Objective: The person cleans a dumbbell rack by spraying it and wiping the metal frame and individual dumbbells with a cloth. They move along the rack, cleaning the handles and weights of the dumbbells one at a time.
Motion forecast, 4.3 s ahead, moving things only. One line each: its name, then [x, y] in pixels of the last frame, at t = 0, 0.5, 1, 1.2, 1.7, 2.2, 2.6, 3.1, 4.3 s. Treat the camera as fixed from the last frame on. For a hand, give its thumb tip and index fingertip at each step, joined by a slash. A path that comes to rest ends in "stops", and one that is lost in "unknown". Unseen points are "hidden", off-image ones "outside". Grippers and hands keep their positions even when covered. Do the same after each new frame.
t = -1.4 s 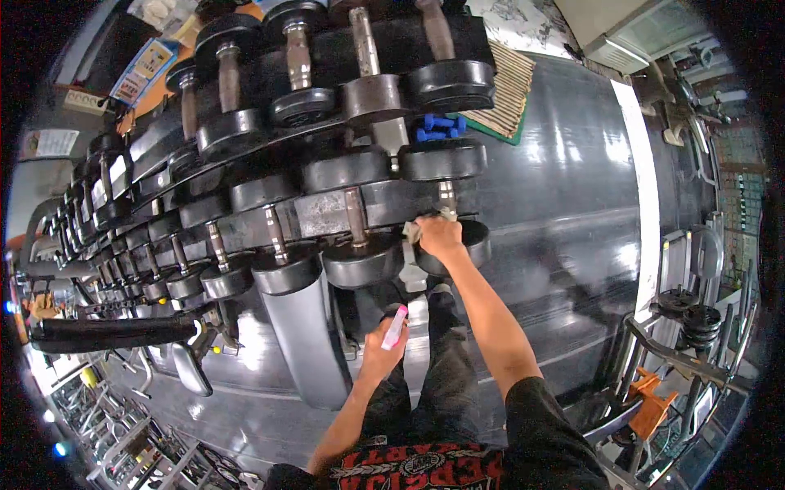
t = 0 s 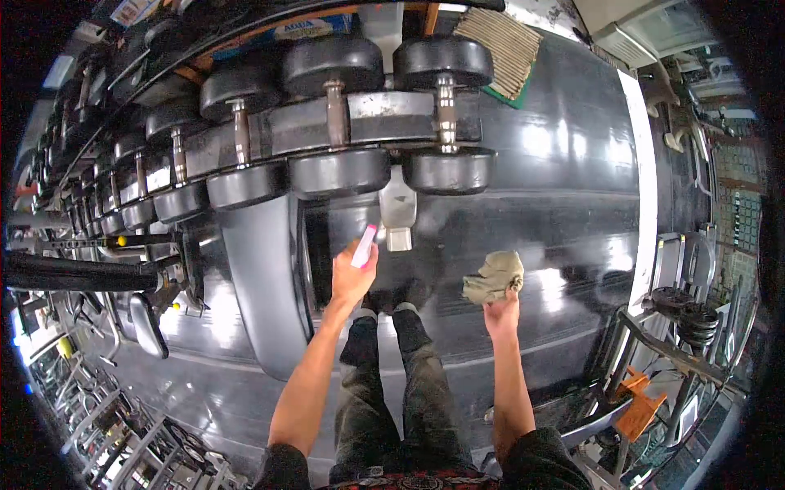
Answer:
spray bottle with pink and white nozzle: [364, 247] [364, 254] [347, 305] [346, 301] [347, 310] [346, 308] [347, 307] [345, 308] [337, 312]
olive green cloth: [493, 277] [434, 216] [394, 196] [395, 215] [421, 194] [414, 215] [385, 209] [427, 204] [407, 237]
left hand: [374, 247]/[371, 246] [373, 256]/[371, 253] [358, 306]/[356, 303] [357, 302]/[355, 298] [357, 311]/[356, 305] [356, 311]/[355, 305] [357, 309]/[357, 303] [355, 309]/[354, 303] [350, 311]/[350, 302]
right hand: [510, 283]/[506, 271] [436, 216]/[441, 207] [385, 201]/[381, 183] [390, 235]/[382, 220] [417, 197]/[421, 187] [412, 224]/[416, 206] [378, 223]/[371, 216] [423, 212]/[427, 199] [407, 245]/[409, 231]

